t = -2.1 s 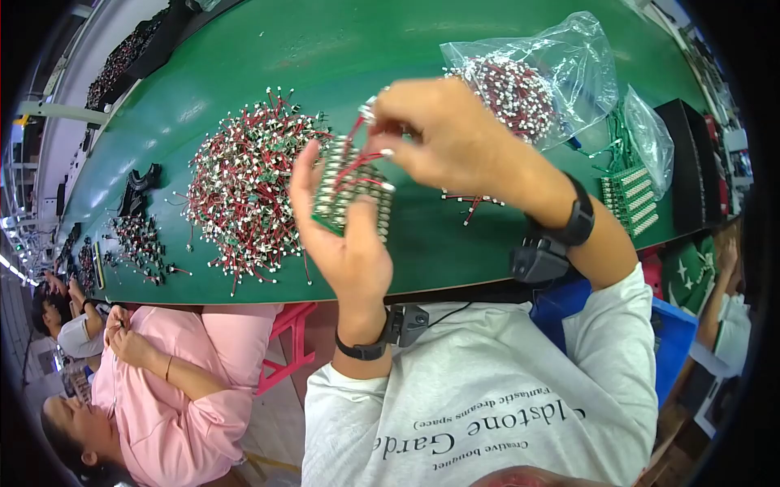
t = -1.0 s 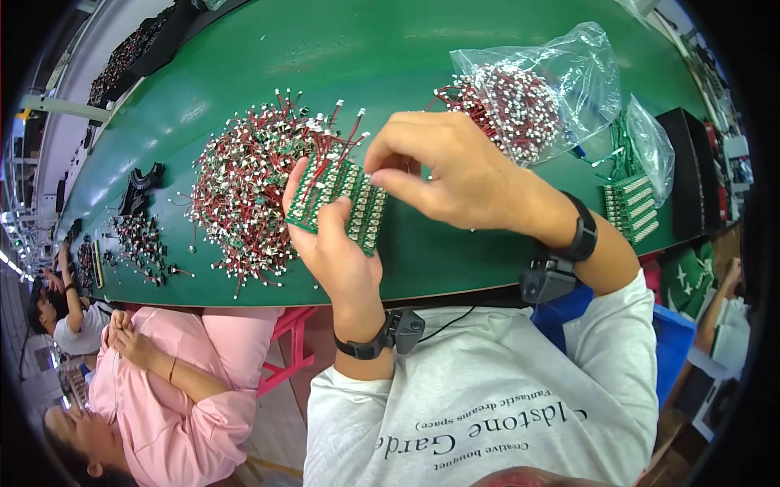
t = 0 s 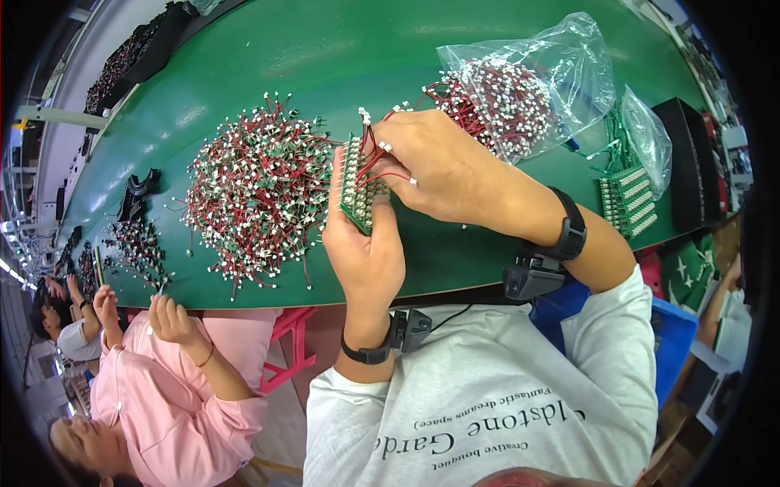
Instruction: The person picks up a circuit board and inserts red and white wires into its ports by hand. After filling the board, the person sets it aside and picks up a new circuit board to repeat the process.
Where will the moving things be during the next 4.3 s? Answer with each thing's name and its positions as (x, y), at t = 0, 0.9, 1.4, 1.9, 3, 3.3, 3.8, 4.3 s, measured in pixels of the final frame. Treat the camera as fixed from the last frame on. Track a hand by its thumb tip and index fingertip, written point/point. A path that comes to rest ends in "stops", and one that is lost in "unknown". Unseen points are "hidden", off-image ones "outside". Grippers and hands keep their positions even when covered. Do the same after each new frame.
green circuit board: (358, 186) (309, 204) (318, 197) (348, 184) (298, 202) (304, 202) (325, 188) (345, 182)
red wire with white connector: hidden hidden (383, 133) (372, 167) hidden hidden hidden hidden
red wire with white connector: hidden hidden hidden hidden hidden hidden (361, 170) (377, 166)
left hand: (382, 196)/(346, 153) (322, 204)/(299, 186) (331, 197)/(308, 176) (380, 183)/(372, 164) (315, 204)/(299, 187) (319, 206)/(303, 189) (342, 184)/(330, 169) (376, 181)/(335, 150)
right hand: (385, 171)/(380, 155) (420, 117)/(420, 110) (390, 135)/(381, 127) (373, 172)/(371, 155) (432, 169)/(422, 148) (425, 155)/(415, 144) (375, 169)/(366, 161) (370, 178)/(367, 159)

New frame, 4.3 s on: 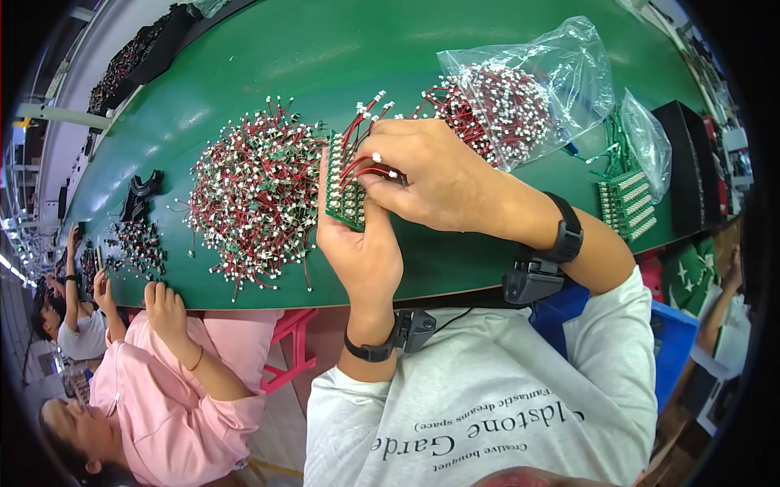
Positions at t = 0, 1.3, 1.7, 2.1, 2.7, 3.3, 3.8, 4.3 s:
green circuit board: (345, 186) (319, 190) (303, 188) (321, 181) (335, 177) (339, 176) (356, 176) (294, 205)
left hand: (375, 185)/(335, 155) (325, 200)/(286, 173) (321, 194)/(286, 163) (339, 185)/(313, 161) (362, 176)/(357, 164) (367, 172)/(356, 156) (376, 193)/(334, 144) (293, 199)/(288, 185)
right hand: (369, 182)/(365, 164) (402, 179)/(398, 173) (378, 146)/(375, 140) (374, 174)/(375, 168) (359, 176)/(367, 165) (361, 179)/(369, 167) (381, 174)/(376, 163) (345, 169)/(353, 162)

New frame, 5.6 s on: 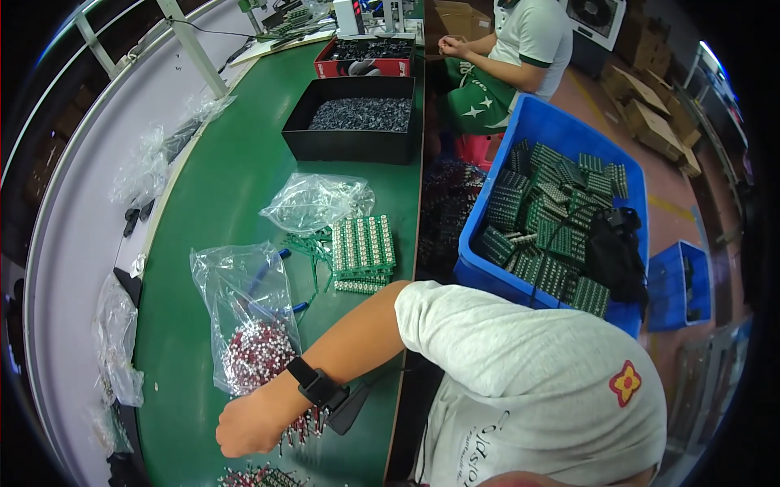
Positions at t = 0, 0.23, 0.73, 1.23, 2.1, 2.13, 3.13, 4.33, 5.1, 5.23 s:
small bunch of red wires with white connectors: hidden hidden hidden hidden hidden hidden (251, 451) (259, 458) (264, 476) (268, 479)
right hand: (254, 445)/(247, 440) (260, 462)/(248, 453) (280, 482)/(270, 479) (288, 478)/(281, 474) (284, 469)/(277, 467) (284, 470)/(274, 466) (245, 448)/(245, 447) (269, 469)/(260, 472) (266, 473)/(262, 474) (272, 477)/(269, 474)

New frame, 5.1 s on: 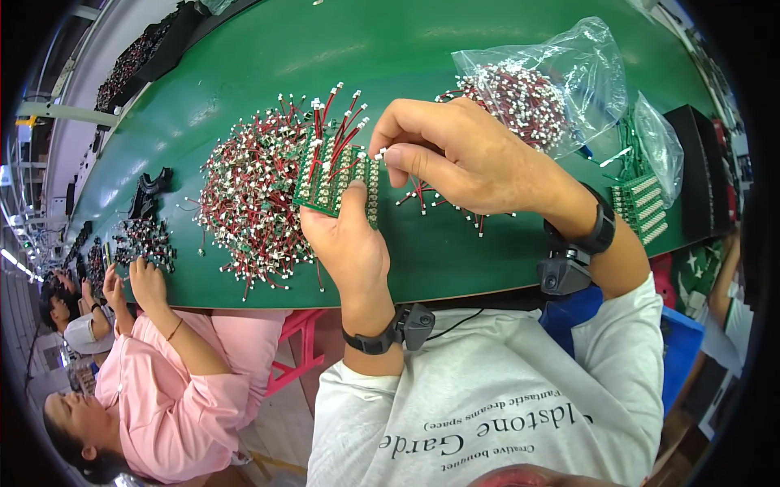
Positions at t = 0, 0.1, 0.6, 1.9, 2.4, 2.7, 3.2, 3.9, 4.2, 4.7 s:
green circuit board: (338, 180) (337, 180) (352, 178) (361, 174) (360, 174) (362, 173) (361, 175) (365, 172) (366, 174) (355, 184)
left hand: (360, 181)/(340, 161) (360, 178)/(341, 161) (384, 177)/(346, 152) (399, 181)/(347, 142) (401, 185)/(341, 145) (404, 182)/(338, 145) (401, 182)/(338, 143) (415, 185)/(336, 140) (411, 185)/(339, 141) (395, 195)/(324, 150)
right hand: (396, 156)/(385, 151) (391, 167)/(389, 160) (389, 201)/(387, 189) (395, 200)/(396, 189) (395, 201)/(411, 195) (396, 200)/(411, 193) (398, 201)/(410, 196) (397, 205)/(408, 202) (403, 204)/(412, 199) (393, 214)/(397, 207)

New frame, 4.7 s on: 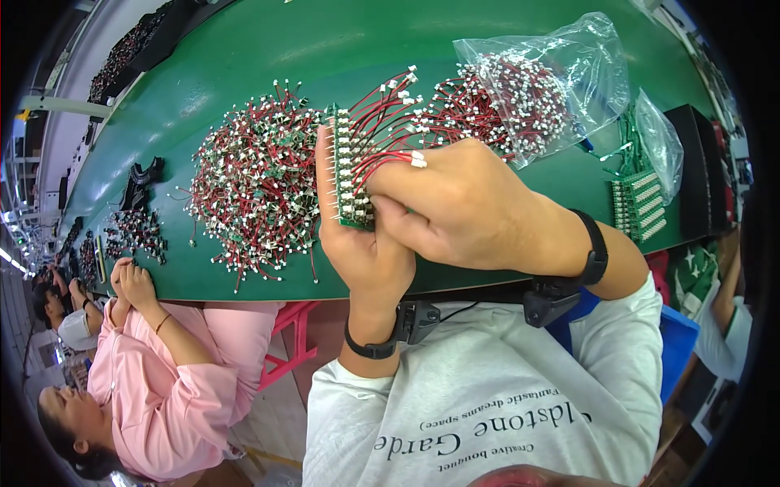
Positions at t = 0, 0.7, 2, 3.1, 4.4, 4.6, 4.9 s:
green circuit board: (352, 170) (359, 169) (359, 172) (324, 168) (345, 160) stops
left hand: (394, 182)/(319, 135) (414, 184)/(327, 133) (397, 186)/(372, 157) (353, 176)/(301, 139) (402, 164)/(303, 129) stops
right hand: (391, 202)/(396, 195) (395, 222)/(408, 207) (400, 202)/(407, 199) (380, 194)/(367, 183) (375, 191)/(377, 179) (378, 188)/(378, 177) (380, 193)/(378, 185)

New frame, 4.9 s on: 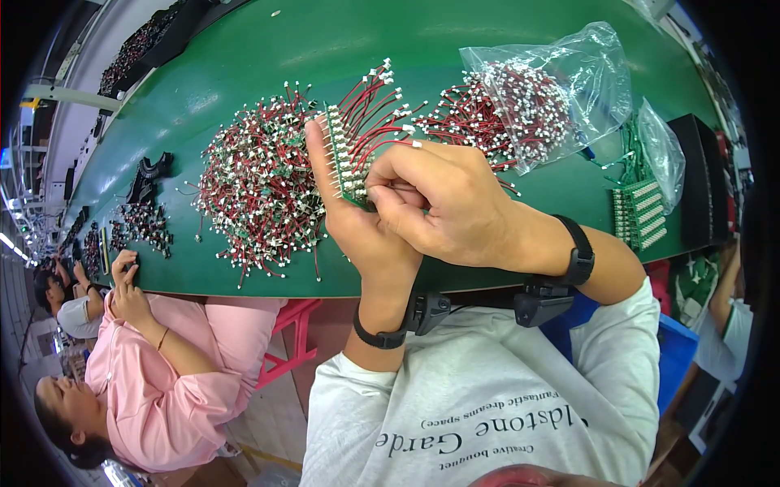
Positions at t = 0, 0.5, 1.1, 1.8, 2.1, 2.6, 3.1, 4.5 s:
green circuit board: (347, 161) (345, 161) (315, 189) (349, 191) (365, 189) (399, 198) (411, 195) (321, 189)
left hand: (405, 166)/(307, 131) (379, 166)/(313, 127) (322, 192)/(297, 147) (358, 201)/(335, 151) (371, 201)/(352, 151) (410, 212)/(382, 155) (433, 207)/(395, 148) (333, 193)/(301, 153)
right hand: (383, 195)/(381, 187) (375, 187)/(382, 176) (408, 118)/(377, 97) (415, 139)/(403, 144) (442, 161)/(411, 144) (447, 182)/(452, 172) (451, 182)/(455, 165) (403, 140)/(399, 133)

